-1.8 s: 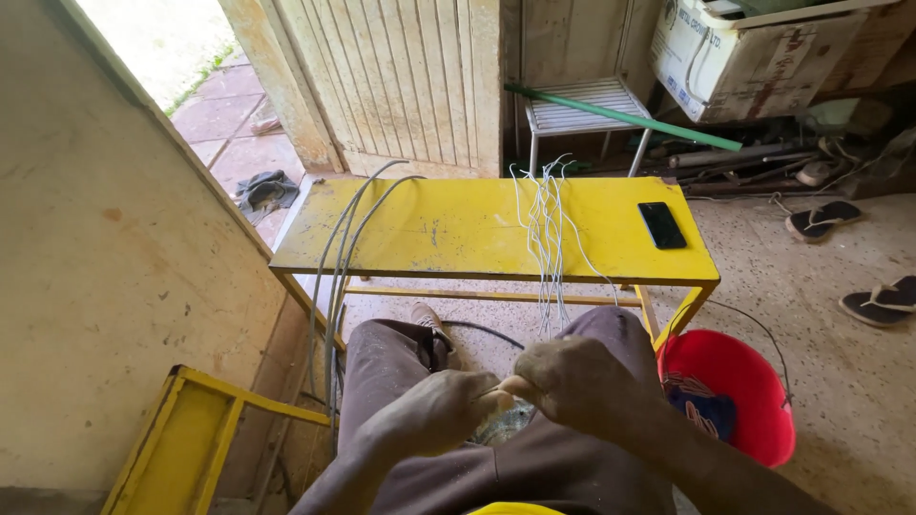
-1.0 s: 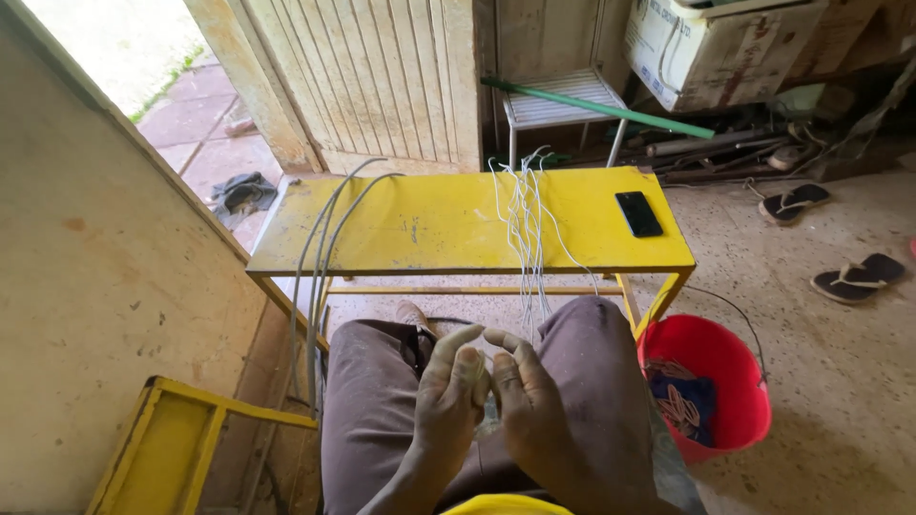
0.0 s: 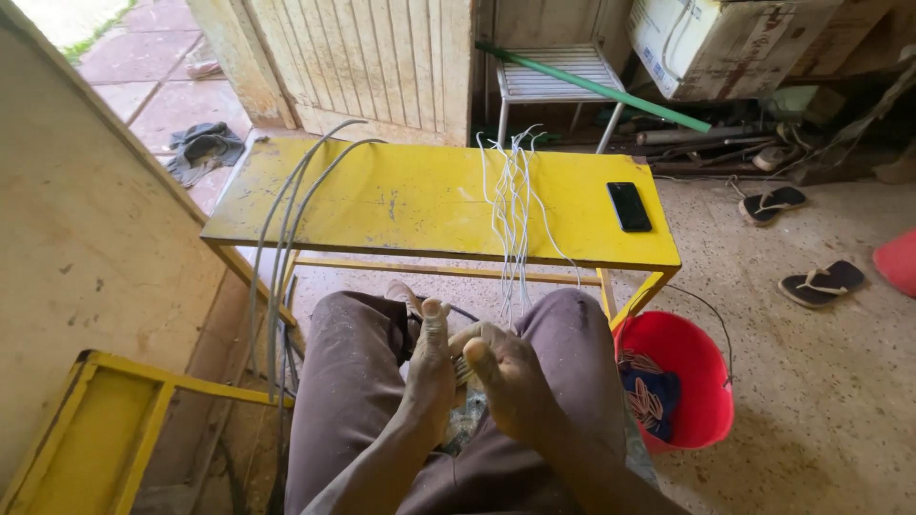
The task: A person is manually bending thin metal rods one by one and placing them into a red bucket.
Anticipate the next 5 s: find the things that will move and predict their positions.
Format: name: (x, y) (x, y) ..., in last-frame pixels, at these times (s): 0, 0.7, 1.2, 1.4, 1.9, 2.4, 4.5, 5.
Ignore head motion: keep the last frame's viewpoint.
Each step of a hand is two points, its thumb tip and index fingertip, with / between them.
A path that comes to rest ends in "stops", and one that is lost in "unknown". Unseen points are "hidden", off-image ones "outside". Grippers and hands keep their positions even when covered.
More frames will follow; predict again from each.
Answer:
thin white metal rod: (461, 372) (691, 348) hidden hidden hidden hidden hidden hidden
thin white metal rod: hidden hidden hidden hidden hidden (528, 237) (510, 190) (515, 248)
left hand: (427, 311)/(446, 300) (464, 292)/(494, 295) (470, 310)/(494, 315) (460, 307)/(479, 314) (474, 307)/(485, 317) (476, 312)/(487, 319) (315, 197)/(286, 158) (365, 248)/(377, 232)
right hand: (476, 348)/(450, 359) (741, 304)/(707, 333) (545, 238)/(545, 248) (506, 249)/(508, 256) (556, 251)/(560, 246) (533, 236)/(537, 232) unknown

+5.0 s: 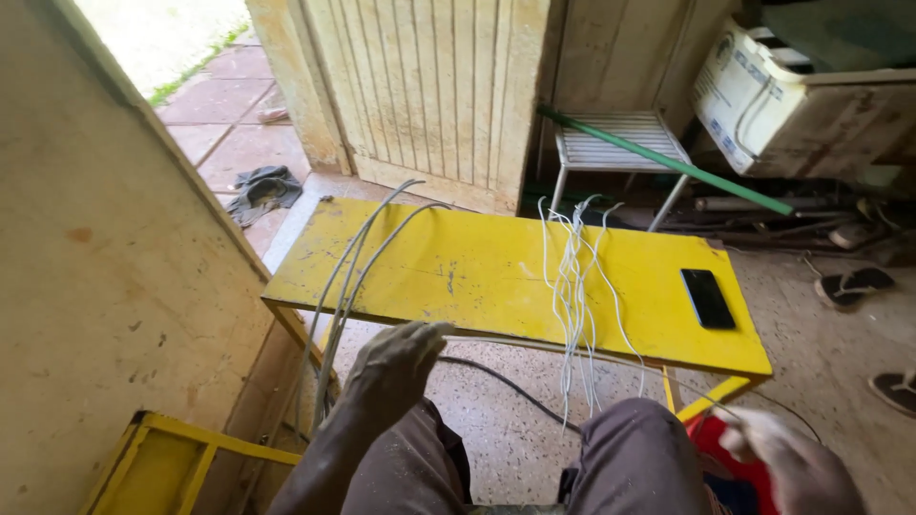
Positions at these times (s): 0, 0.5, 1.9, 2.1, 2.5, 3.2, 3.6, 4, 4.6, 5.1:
thin white metal rod: (601, 358) (556, 393) (585, 428) (554, 440) (551, 455) outside outside (581, 504) (607, 472) (546, 443)
left hand: (439, 343)/(451, 325) (463, 382)/(472, 369) (520, 435)/(528, 392) (504, 459)/(516, 443) (498, 472)/(509, 468) (559, 435)/(618, 484) (593, 482)/(632, 470) (554, 452)/(614, 464) (544, 499)/(547, 472) (497, 413)/(531, 417)
right hand: (749, 430)/(718, 424) (619, 413)/(653, 448) (618, 445)/(689, 492) (591, 445)/(658, 468) (588, 467)/(658, 500) outside outside outside (669, 487)/(688, 511) (602, 499)/outside

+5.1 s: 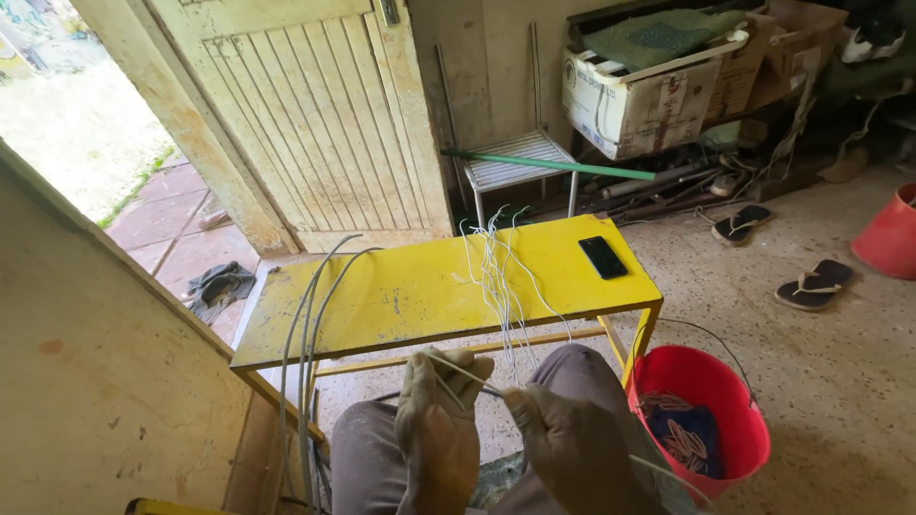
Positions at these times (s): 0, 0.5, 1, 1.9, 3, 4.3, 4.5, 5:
thin white metal rod: (461, 373) (462, 387) (488, 394) (440, 389) (461, 371) (456, 362) (409, 347) (426, 391)
left hand: (418, 362)/(444, 357) (421, 362)/(449, 349) (456, 412)/(459, 422) (397, 356)/(422, 349) (427, 355)/(456, 342) (411, 365)/(436, 379) (366, 320)/(396, 313) (381, 354)/(397, 336)
right hand: (510, 401)/(535, 436) (498, 430)/(522, 453) (538, 396)/(567, 400) (490, 421)/(512, 444) (519, 390)/(537, 432) (546, 369)/(581, 406) (484, 401)/(508, 448) (497, 412)/(508, 433)

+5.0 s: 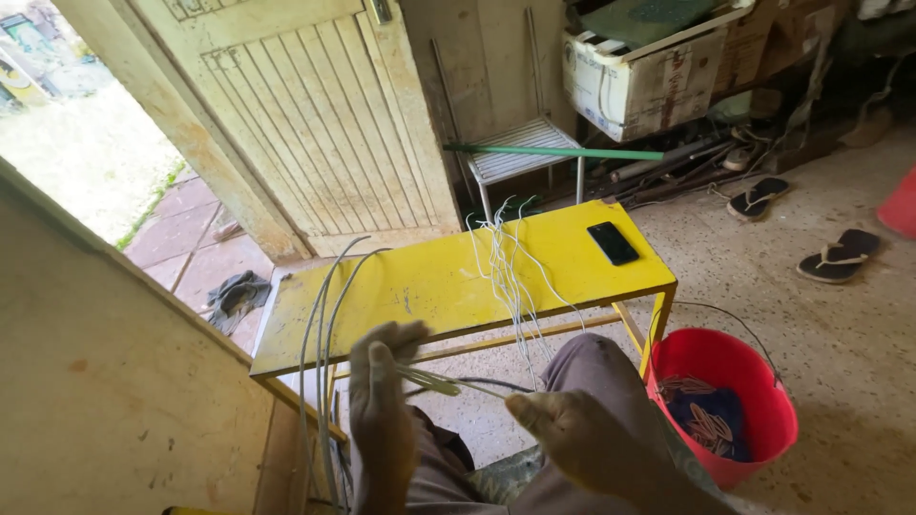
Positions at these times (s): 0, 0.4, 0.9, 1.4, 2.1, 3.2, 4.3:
thin white metal rod: (434, 382) (462, 392) (431, 367) (445, 391) (477, 386) (494, 429) (472, 422)
left hand: (386, 349)/(401, 330) (447, 411)/(448, 409) (396, 345)/(425, 336) (406, 365)/(406, 335) (460, 392)/(474, 387) (485, 400)/(511, 453) (449, 397)/(500, 401)
right hand: (507, 399)/(520, 419) (525, 378)/(577, 395) (505, 417)/(522, 472) (506, 413)/(551, 445) (535, 381)/(572, 416) (512, 407)/(556, 404) (496, 408)/(521, 436)

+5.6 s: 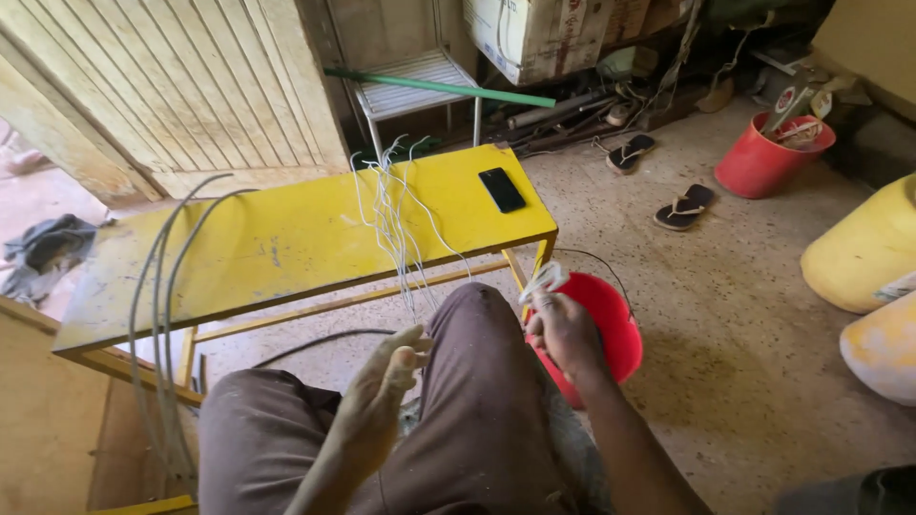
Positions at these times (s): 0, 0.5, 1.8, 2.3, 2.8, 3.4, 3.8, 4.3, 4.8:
thin white metal rod: hidden hidden (326, 203) (339, 204) (355, 213) (386, 212) (422, 241) (426, 299) (376, 332)
left hand: (405, 354)/(419, 328) (381, 350)/(399, 340) unknown
right hand: (537, 289)/(524, 314) (474, 260)/(480, 262) (369, 226)/(375, 230) (361, 253)/(361, 256) (351, 293)/(352, 293) (445, 247)/(425, 242) (571, 298)/(548, 297) (599, 297)/(571, 311) (467, 333)/(471, 344)

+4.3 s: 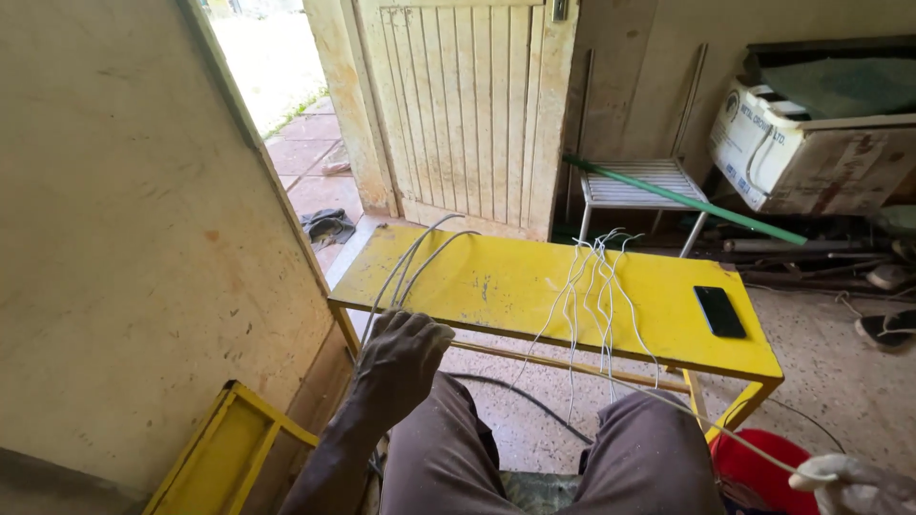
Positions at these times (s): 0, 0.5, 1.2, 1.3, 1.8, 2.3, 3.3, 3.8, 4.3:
thin white metal rod: (630, 385) (585, 393) (555, 384) (543, 384) (539, 421) (564, 411) (557, 396) (561, 419) (576, 399)
left hand: (442, 341)/(445, 339) (466, 378)/(479, 371) (463, 353)/(477, 357) (461, 337)/(484, 339) (432, 317)/(465, 359) (512, 420)/(520, 388) (507, 333)/(535, 343) (543, 420)/(553, 378) (530, 412)/(532, 402)
right hand: (835, 478)/(785, 477) (675, 437)/(669, 451) (629, 439)/(627, 440) (604, 446)/(606, 448) (576, 456)/(570, 464) (627, 439)/(657, 476) (570, 427)/(574, 440) (590, 441)/(590, 450) (635, 407)/(660, 422)

